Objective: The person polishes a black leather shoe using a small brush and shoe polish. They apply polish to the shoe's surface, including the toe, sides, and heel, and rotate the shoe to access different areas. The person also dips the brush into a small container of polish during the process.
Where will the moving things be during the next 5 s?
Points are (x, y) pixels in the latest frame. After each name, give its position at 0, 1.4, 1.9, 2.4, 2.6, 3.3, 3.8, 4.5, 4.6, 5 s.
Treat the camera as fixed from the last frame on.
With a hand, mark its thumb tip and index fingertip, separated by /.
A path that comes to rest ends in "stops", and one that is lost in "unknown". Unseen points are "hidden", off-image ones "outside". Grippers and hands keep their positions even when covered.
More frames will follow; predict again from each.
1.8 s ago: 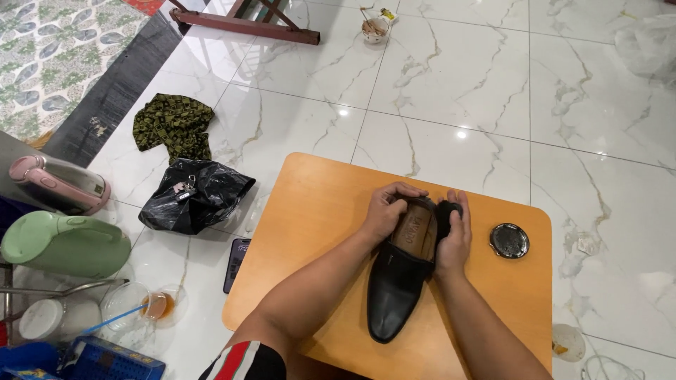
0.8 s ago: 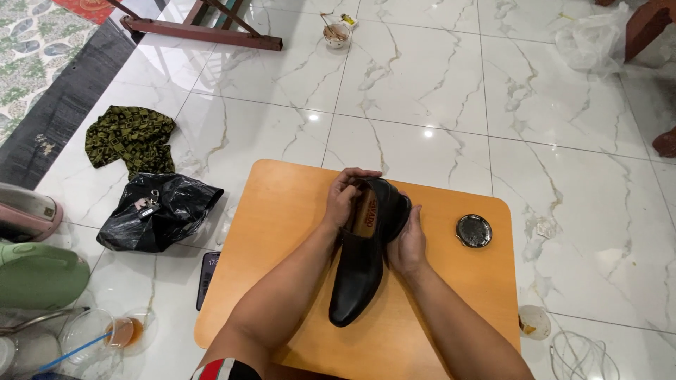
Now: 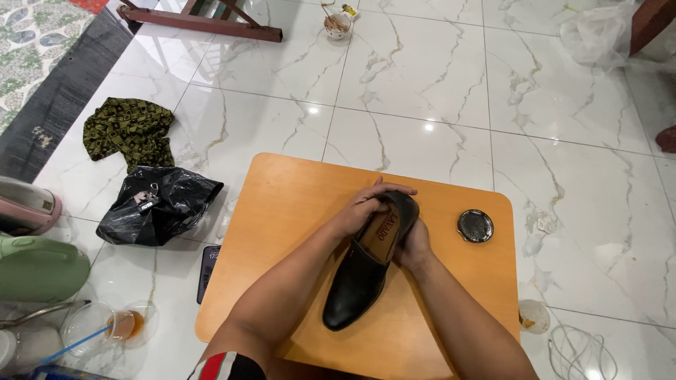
black leather shoe: (368, 260) (350, 245) (365, 255) (366, 247) (367, 252) (368, 258) (366, 246) (343, 235) (343, 237) (350, 246)
small black shoe brush: hidden (398, 212) (397, 217) (400, 212) (397, 211) (399, 213) (390, 215) (379, 224) (380, 222) (387, 219)
left hand: (386, 208)/(414, 189) (364, 191)/(381, 170) (369, 196)/(384, 177) (364, 188)/(376, 171) (366, 192)/(377, 174) (370, 194)/(382, 182) (351, 183)/(364, 172) (348, 176)/(364, 163) (351, 178)/(368, 164) (364, 189)/(383, 174)
right hand: (407, 200)/(391, 194) (417, 196)/(406, 184) (405, 194)/(397, 179) (412, 206)/(412, 189) (411, 200)/(404, 183) (413, 199)/(401, 184) (400, 202)/(392, 184) (385, 214)/(382, 196) (387, 212)/(383, 195) (392, 208)/(388, 193)

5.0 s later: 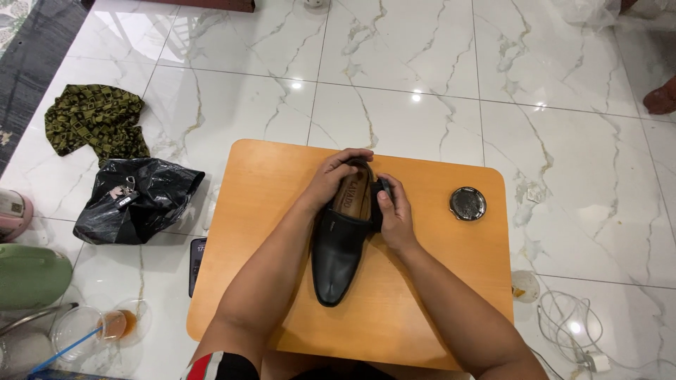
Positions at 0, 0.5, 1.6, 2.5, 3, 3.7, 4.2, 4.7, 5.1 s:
black leather shoe: (342, 232) (359, 235) (362, 249) (370, 244) (372, 242) (368, 243) (365, 236) stops
small black shoe brush: (379, 202) (391, 191) (400, 177) (406, 185) (390, 173) (402, 189) (393, 190) stops
left hand: (354, 171)/(372, 154) (356, 174)/(374, 157) (370, 176)/(387, 161) (365, 182)/(375, 172) (364, 174)/(371, 163) (369, 179)/(381, 168) (362, 175)/(376, 157) (365, 180)/(381, 158) (366, 180)/(377, 158)
right hand: (383, 190)/(378, 174) (402, 188)/(400, 166) (403, 174)/(413, 149) (409, 187)/(408, 167) (391, 179)/(391, 160) (406, 169)/(399, 155) (395, 174)/(389, 155) (391, 176)/(392, 160) (408, 168)/(393, 162)

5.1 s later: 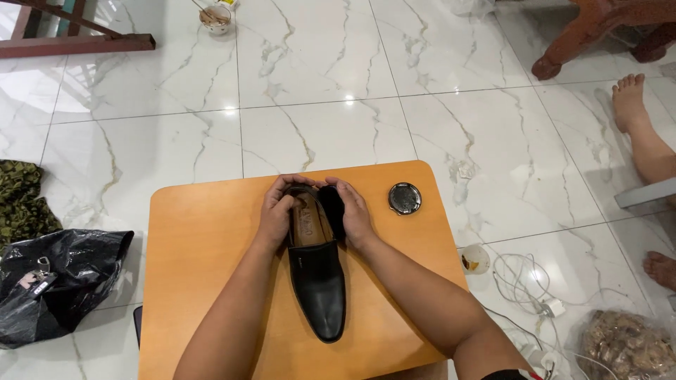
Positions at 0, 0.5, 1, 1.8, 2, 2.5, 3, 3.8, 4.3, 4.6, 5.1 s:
black leather shoe: (315, 262) (315, 264) (313, 264) (320, 263) (318, 263) (316, 257) (307, 260) (312, 255) (292, 239) (284, 218) (288, 246)
small black shoe brush: (333, 209) (330, 210) (329, 210) (334, 202) (328, 207) (326, 206) (325, 202) (327, 206) (323, 214) (351, 203) (315, 232)
left hand: (301, 205)/(308, 181) (300, 202)/(308, 183) (296, 202)/(306, 182) (302, 200)/(309, 185) (299, 199)/(306, 184) (290, 194)/(297, 181) (290, 194)/(302, 180) (285, 194)/(296, 180) (252, 189)/(259, 177) (218, 199)/(220, 181) (220, 221)/(236, 229)
right hand: (340, 183)/(326, 180) (332, 190)/(324, 184) (332, 189)/(324, 182) (340, 187)/(337, 177) (331, 197)/(329, 180) (336, 196)/(327, 176) (331, 195)/(329, 172) (332, 202)/(333, 175) (324, 205)/(313, 187) (353, 202)/(363, 173) (311, 242)/(305, 219)

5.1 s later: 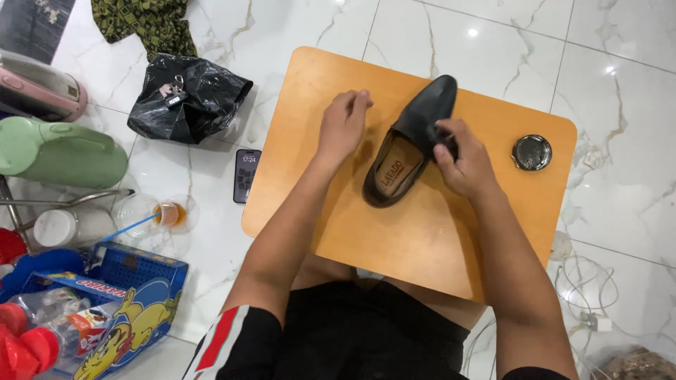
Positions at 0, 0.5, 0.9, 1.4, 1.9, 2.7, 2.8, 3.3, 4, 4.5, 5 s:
black leather shoe: (412, 142) (409, 149) (417, 148) (421, 135) (427, 145) (431, 146) (433, 145) (422, 114) (429, 121) stops
small black shoe brush: (444, 140) (441, 130) (456, 134) (459, 136) (485, 115) (491, 112) (501, 110) (457, 141) (465, 127) (470, 137) (470, 126)
left hand: (367, 91)/(371, 108) (412, 86)/(428, 94) (432, 120)/(445, 116) (430, 105)/(449, 117) (457, 107)/(458, 118) (457, 115)/(461, 125) (457, 114)/(463, 122) (441, 81)/(446, 86) (443, 88)/(448, 87) (453, 105)/(450, 91) (454, 106)/(452, 94)
right hand: (437, 148)/(438, 124) (445, 136)/(453, 113) (455, 146)/(466, 115) (458, 148)/(465, 118) (488, 124)/(501, 97) (496, 120)/(506, 93) (510, 115)/(516, 92) (449, 149)/(458, 123) (479, 130)/(478, 109) (470, 143)/(477, 116) (486, 129)/(488, 106)

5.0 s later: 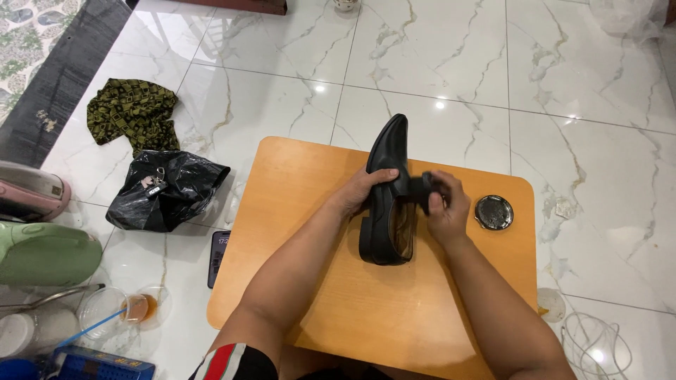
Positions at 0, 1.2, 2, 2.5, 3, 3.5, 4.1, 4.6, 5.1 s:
small black shoe brush: (421, 191) (419, 197) (420, 197) (418, 188) (420, 186) (416, 205) (420, 197) (419, 185) (421, 196)
right hand: (436, 193)/(435, 172) (432, 200)/(427, 176) (425, 205)/(423, 179) (430, 191)/(426, 172) (432, 182)/(425, 166) (414, 212)/(414, 187) (419, 204)/(421, 177) (429, 183)/(424, 166) (430, 196)/(423, 172)

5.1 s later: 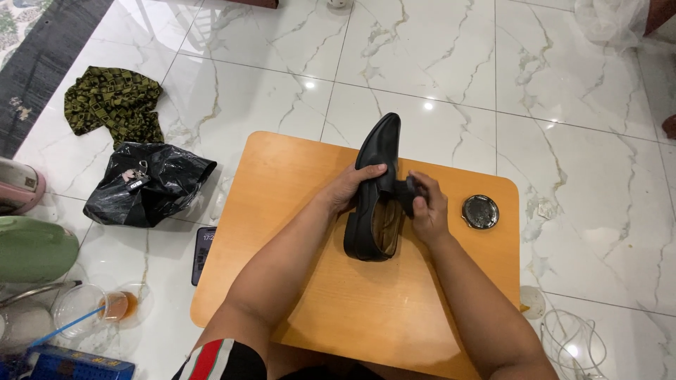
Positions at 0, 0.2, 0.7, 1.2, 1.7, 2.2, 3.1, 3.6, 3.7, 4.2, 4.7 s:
right hand: (420, 195)/(413, 171) (415, 203)/(411, 175) (417, 185)/(412, 166) (406, 205)/(405, 176) (419, 185)/(415, 166) (418, 199)/(412, 174) (423, 193)/(409, 173) (419, 199)/(412, 176) (421, 188)/(414, 171) (417, 201)/(411, 176) (418, 193)/(413, 172)

